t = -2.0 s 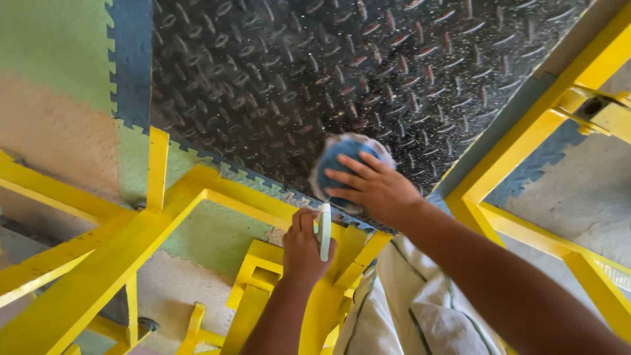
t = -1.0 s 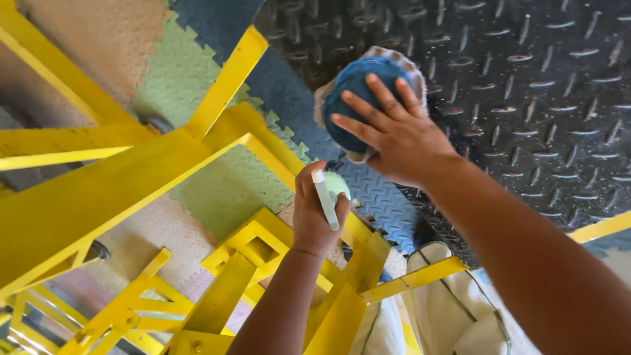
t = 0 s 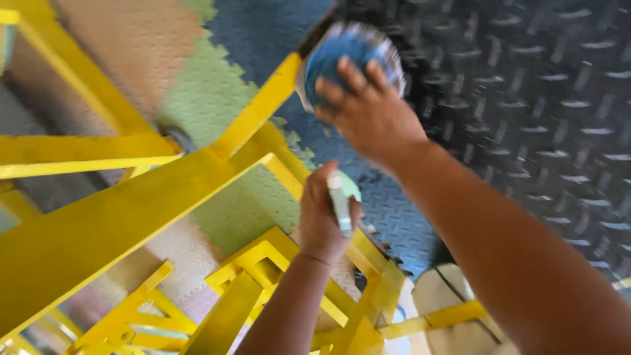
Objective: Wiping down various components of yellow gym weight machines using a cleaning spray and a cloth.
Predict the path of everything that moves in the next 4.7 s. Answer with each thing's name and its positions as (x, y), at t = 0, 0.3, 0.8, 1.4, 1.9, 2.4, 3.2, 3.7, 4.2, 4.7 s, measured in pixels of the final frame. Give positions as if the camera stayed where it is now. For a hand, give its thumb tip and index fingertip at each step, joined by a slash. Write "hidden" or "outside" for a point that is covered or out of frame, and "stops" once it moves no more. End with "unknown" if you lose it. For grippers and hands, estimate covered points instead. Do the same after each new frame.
pale green spray bottle: (342, 198) (365, 211) (433, 231) (603, 154) (612, 131) (629, 123) outside outside outside outside
round blue cleaning cloth: (351, 69) (461, 187) (472, 81) (515, 216) outside outside outside outside outside outside
left hand: (357, 201)/(337, 165) (373, 206)/(365, 167) (447, 245)/(451, 199) (608, 158)/outside (626, 148)/(621, 80) outside outside outside outside outside
right hand: (345, 133)/(318, 104) (447, 229)/(426, 200) (443, 134)/(435, 93) (496, 245)/(502, 215) outside outside outside outside outside outside

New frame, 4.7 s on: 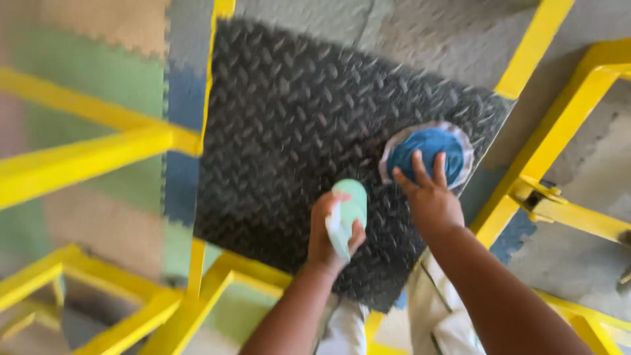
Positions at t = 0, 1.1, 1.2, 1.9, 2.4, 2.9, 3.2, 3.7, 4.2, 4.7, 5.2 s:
pale green spray bottle: (345, 212) (311, 200) (304, 192) (308, 202) (302, 197) (235, 230) (217, 232) (224, 232) (212, 220) (356, 163) (403, 141)
round blue cleaning cloth: (427, 157) (423, 170) (425, 172) (264, 146) (404, 155) (281, 155) (323, 243) (229, 168) (346, 174) (453, 114) (444, 135)
left hand: (357, 221)/(336, 199) (323, 201)/(306, 182) (316, 198)/(297, 179) (319, 204)/(307, 188) (314, 201)/(303, 187) (245, 229)/(222, 217) (223, 227)/(196, 224) (229, 226)/(202, 221) (218, 220)/(191, 210) (368, 168)/(353, 143) (418, 148)/(410, 117)
right hand: (418, 200)/(391, 173) (408, 206)/(403, 184) (407, 208)/(399, 181) (281, 179)/(260, 170) (395, 189)/(382, 168) (295, 186)/(266, 174) (345, 256)/(308, 262) (242, 183)/(219, 179) (352, 207)/(324, 190) (422, 141)/(425, 113) (435, 172)/(430, 146)

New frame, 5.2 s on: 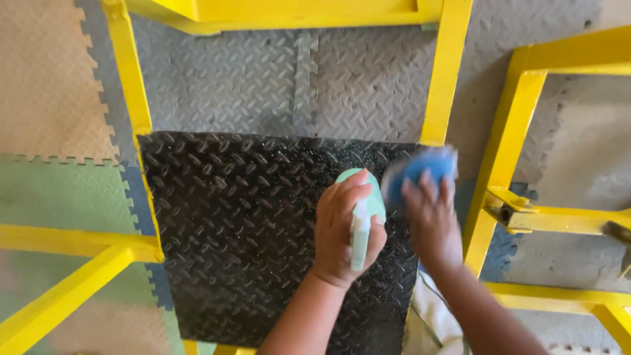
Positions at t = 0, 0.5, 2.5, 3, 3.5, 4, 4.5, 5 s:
pale green spray bottle: (363, 207) (367, 204) outside outside hidden outside hidden hidden
round blue cleaning cloth: (420, 176) (449, 68) hidden hidden hidden outside hidden hidden
left hand: (380, 212)/(367, 185) (378, 213)/(372, 186) outside outside unknown
right hand: (415, 212)/(406, 188) (435, 114)/(433, 79) unknown

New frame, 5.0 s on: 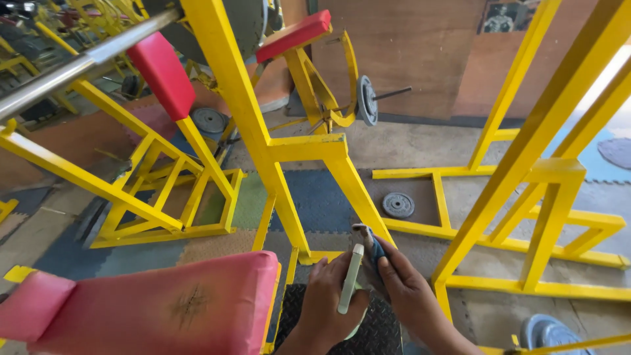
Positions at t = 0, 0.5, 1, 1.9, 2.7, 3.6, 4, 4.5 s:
pale green spray bottle: (351, 288) (351, 278) (382, 265) (394, 223) (358, 233) (280, 277) (333, 238) (382, 217)
round blue cleaning cloth: (370, 256) (372, 251) (408, 237) (412, 206) (376, 216) (315, 241) (359, 221) (429, 197)
left hand: (362, 292)/(356, 250) (362, 285)/(357, 249) (391, 271)/(383, 236) (404, 226)/(387, 198) (367, 235)/(347, 209) (293, 274)/(264, 251) (342, 241)/(322, 216) (392, 221)/(382, 198)
right hand: (382, 262)/(374, 241) (383, 255)/(375, 233) (421, 238)/(407, 223) (427, 198)/(410, 190) (389, 206)/(373, 201) (324, 227)/(307, 225) (371, 211)/(356, 206) (443, 192)/(429, 184)

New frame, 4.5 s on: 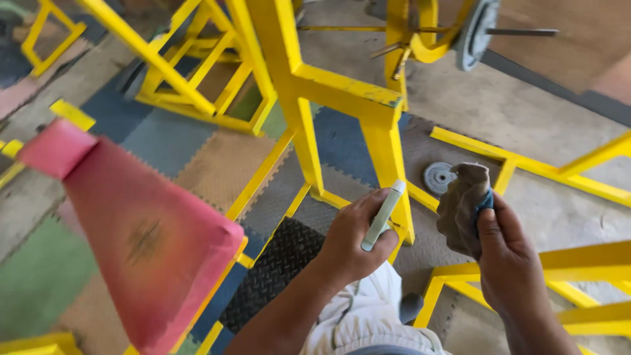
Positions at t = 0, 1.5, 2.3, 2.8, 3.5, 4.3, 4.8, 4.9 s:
pale green spray bottle: (383, 219) (414, 144) (386, 151) (374, 155) (378, 125) (396, 104) (400, 138) (397, 139)
round blue cleaning cloth: (465, 209) (465, 110) (416, 102) (397, 92) (346, 63) (400, 90) (420, 84) (419, 86)
left hand: (392, 230)/(394, 194) (424, 137)/(413, 104) (393, 142)/(383, 110) (380, 148)/(363, 118) (386, 127)/(367, 105) (407, 105)/(387, 86) (406, 111)/(391, 108) (401, 111)/(386, 109)
right hand: (488, 213)/(475, 190) (478, 124)/(471, 103) (429, 113)/(420, 95) (402, 116)/(393, 94) (352, 80)/(344, 63) (414, 101)/(402, 87) (426, 81)/(412, 77) (427, 83)/(413, 78)

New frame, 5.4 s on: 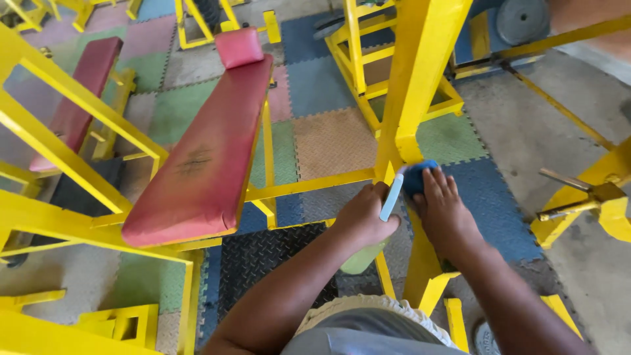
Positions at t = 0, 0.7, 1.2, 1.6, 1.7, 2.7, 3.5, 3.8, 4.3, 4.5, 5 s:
pale green spray bottle: (375, 233) (360, 238) (362, 239) (347, 231) (344, 232) (351, 226) (361, 251) (356, 236) (332, 232) (335, 231) (345, 227)
round blue cleaning cloth: (418, 179) (402, 147) (416, 215) (419, 188) (414, 180) (406, 174) (472, 218) (412, 202) (399, 144) (399, 145) (398, 162)
left hand: (395, 219)/(386, 195) (381, 222)/(376, 202) (382, 228)/(381, 207) (364, 223)/(361, 202) (361, 222)/(358, 201) (368, 220)/(369, 199) (386, 239)/(383, 222) (376, 228)/(374, 206) (352, 218)/(350, 207) (352, 218)/(351, 206) (363, 222)/(363, 200)
right hand: (415, 204)/(414, 179) (401, 168)/(407, 145) (410, 250)/(405, 219) (408, 230)/(399, 206) (405, 219)/(397, 198) (402, 210)/(391, 185) (453, 241)/(467, 208) (397, 229)/(394, 194) (399, 160)/(408, 141) (401, 160)/(413, 134) (394, 189)/(398, 158)

